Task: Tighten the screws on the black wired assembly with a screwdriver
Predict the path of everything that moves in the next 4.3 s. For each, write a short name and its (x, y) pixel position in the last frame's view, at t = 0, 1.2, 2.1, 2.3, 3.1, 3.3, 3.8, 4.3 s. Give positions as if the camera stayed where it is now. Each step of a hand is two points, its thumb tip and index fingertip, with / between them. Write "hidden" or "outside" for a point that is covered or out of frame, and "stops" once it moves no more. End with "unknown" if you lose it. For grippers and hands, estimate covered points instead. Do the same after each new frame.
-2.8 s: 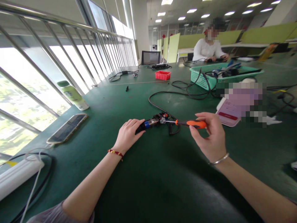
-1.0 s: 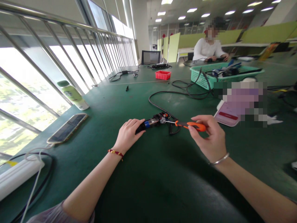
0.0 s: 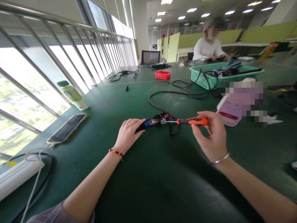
orange and black screwdriver: (187, 121) (188, 127) (187, 123) (188, 127) (187, 123) (188, 128) stops
right hand: (192, 126)/(198, 115) (190, 126)/(195, 118) (191, 127)/(196, 116) (189, 126)/(192, 123) (191, 127)/(195, 117) (190, 126)/(190, 123) stops

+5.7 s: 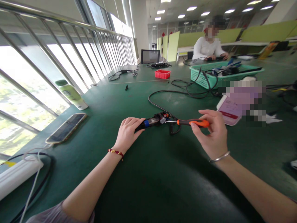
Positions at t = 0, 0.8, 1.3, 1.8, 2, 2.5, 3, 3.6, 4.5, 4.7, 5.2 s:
right hand: (191, 125)/(197, 116) (192, 124)/(198, 114) (192, 124)/(198, 113) (192, 124)/(196, 116) (191, 123)/(194, 119) (192, 124)/(192, 122) (194, 122)/(189, 125) (195, 119)/(190, 122) (192, 121)/(195, 116) (193, 121)/(198, 113) (191, 124)/(198, 111)

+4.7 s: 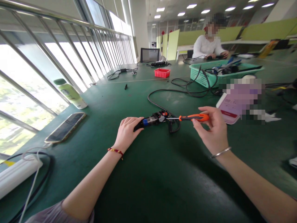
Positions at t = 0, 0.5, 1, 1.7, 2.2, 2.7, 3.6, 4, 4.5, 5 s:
left hand: (142, 128)/(143, 118) (143, 127)/(144, 118) (143, 128)/(144, 119) (141, 129)/(137, 117) (140, 128)/(137, 121) stops

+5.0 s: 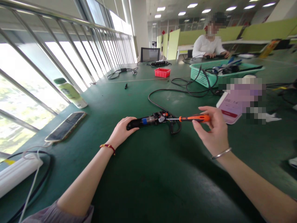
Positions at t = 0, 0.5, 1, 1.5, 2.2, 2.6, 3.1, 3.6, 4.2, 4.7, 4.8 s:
right hand: (193, 121)/(198, 111) (192, 122)/(197, 112) (192, 123)/(196, 114) (192, 123)/(197, 114) (191, 122)/(194, 116) (192, 121)/(198, 112) (192, 121)/(200, 110) (191, 122)/(197, 113) (191, 121)/(193, 116) (192, 120)/(195, 115) (193, 118)/(195, 116)

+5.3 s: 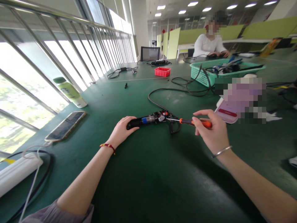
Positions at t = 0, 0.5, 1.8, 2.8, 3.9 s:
right hand: (192, 119)/(194, 116) (191, 120)/(194, 116) (191, 121)/(195, 113) (191, 121)/(195, 114) (192, 121)/(197, 110)

